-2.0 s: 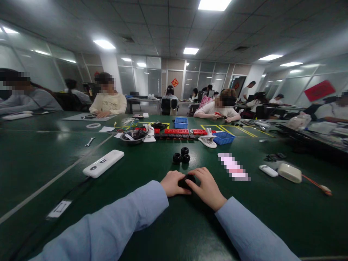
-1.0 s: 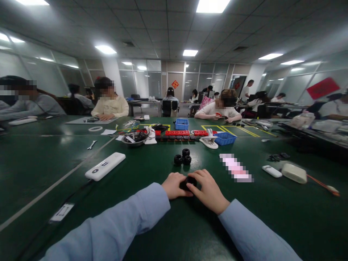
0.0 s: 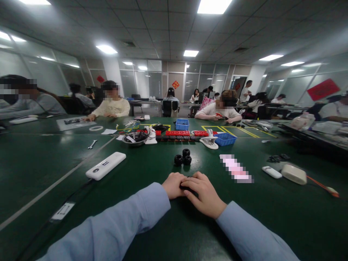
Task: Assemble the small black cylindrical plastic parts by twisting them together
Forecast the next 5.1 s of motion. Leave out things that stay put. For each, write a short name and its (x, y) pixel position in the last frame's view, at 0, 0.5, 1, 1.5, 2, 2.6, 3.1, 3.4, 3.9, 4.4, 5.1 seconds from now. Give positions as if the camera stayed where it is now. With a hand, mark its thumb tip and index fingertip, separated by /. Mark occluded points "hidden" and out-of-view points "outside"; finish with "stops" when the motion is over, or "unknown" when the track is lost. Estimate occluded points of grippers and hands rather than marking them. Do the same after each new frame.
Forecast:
right hand: (185, 191)/(181, 187) (189, 185)/(192, 195) (194, 175)/(198, 186) (189, 184)/(190, 178) (189, 185)/(189, 178) (189, 185)/(189, 178) (189, 185)/(188, 178) (189, 185)/(188, 178) (189, 184)/(188, 177) (189, 184)/(188, 177) (190, 181)/(188, 177)

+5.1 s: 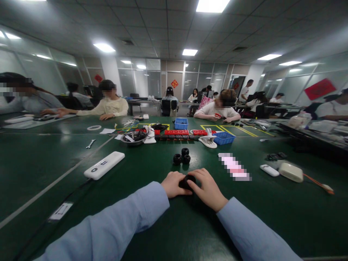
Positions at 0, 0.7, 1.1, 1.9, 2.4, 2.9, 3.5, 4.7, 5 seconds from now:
right hand: (189, 180)/(187, 176) (183, 189)/(181, 181) (183, 192)/(182, 189) (190, 177)/(196, 189) (191, 176)/(193, 177) (188, 182)/(189, 178) (188, 185)/(188, 176) (192, 178)/(192, 165) (187, 181)/(188, 177)

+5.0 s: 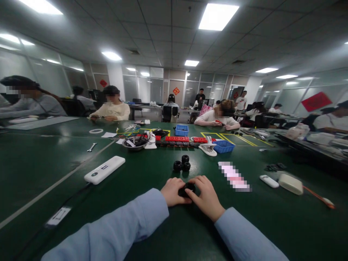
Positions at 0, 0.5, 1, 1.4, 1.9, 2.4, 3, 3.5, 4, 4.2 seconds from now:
right hand: (187, 189)/(188, 184) (185, 194)/(181, 188) (195, 187)/(194, 199) (195, 179)/(196, 185) (189, 187)/(192, 185) (188, 188)/(191, 187) (188, 188)/(190, 181) (190, 190)/(187, 184) (188, 194)/(181, 187) (188, 197)/(179, 191)

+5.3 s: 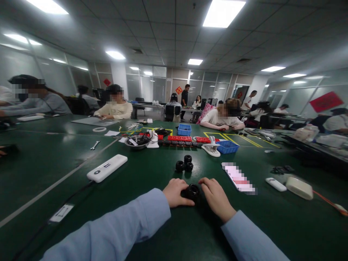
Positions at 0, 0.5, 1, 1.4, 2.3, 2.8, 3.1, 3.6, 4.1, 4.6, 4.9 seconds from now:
left hand: (195, 206)/(190, 193) (195, 206)/(189, 192) (194, 205)/(189, 193) (195, 205)/(189, 193) (194, 205)/(189, 193) (194, 204)/(188, 192) (194, 205)/(188, 195) (195, 206)/(190, 193) (192, 195)/(189, 182) (192, 196)/(188, 185) (196, 202)/(190, 190)
right hand: (203, 183)/(199, 186) (192, 191)/(192, 186) (191, 190)/(193, 187) (193, 189)/(193, 178) (189, 191)/(191, 186) (194, 195)/(183, 188) (195, 199)/(184, 196) (200, 180)/(201, 188) (191, 194)/(193, 178) (195, 195)/(191, 181) (197, 194)/(191, 181)

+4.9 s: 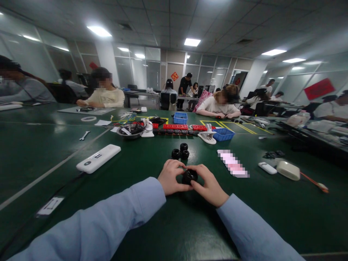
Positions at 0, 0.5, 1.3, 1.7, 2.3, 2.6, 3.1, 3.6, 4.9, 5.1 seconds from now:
left hand: (191, 188)/(186, 177) (191, 191)/(186, 179) (190, 191)/(188, 177) (189, 191)/(187, 181) (191, 192)/(188, 180) (191, 192)/(188, 179) (191, 193)/(188, 179) (191, 192)/(185, 182) (178, 158)/(174, 150) (177, 158)/(174, 150)
right hand: (193, 181)/(186, 169) (192, 183)/(185, 172) (190, 182)/(181, 176) (190, 187)/(184, 188) (192, 179)/(199, 192) (193, 172)/(198, 182) (191, 174)/(190, 171) (188, 178)/(187, 175) (182, 176)/(182, 173) (182, 176)/(182, 173)

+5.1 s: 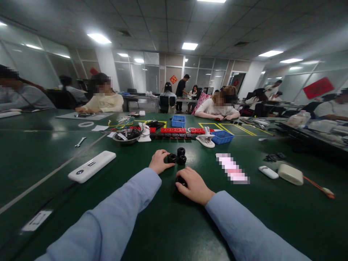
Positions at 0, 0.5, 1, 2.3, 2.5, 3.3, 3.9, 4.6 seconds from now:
left hand: (174, 164)/(171, 156) (175, 163)/(169, 157) (173, 177)/(170, 179) (182, 195)/(178, 183) stops
right hand: (177, 184)/(177, 180) (177, 184)/(176, 180) (188, 179)/(187, 167) (180, 188)/(176, 177) (178, 189)/(179, 173) (177, 187)/(180, 174) (177, 187)/(178, 172) (178, 187)/(177, 178)

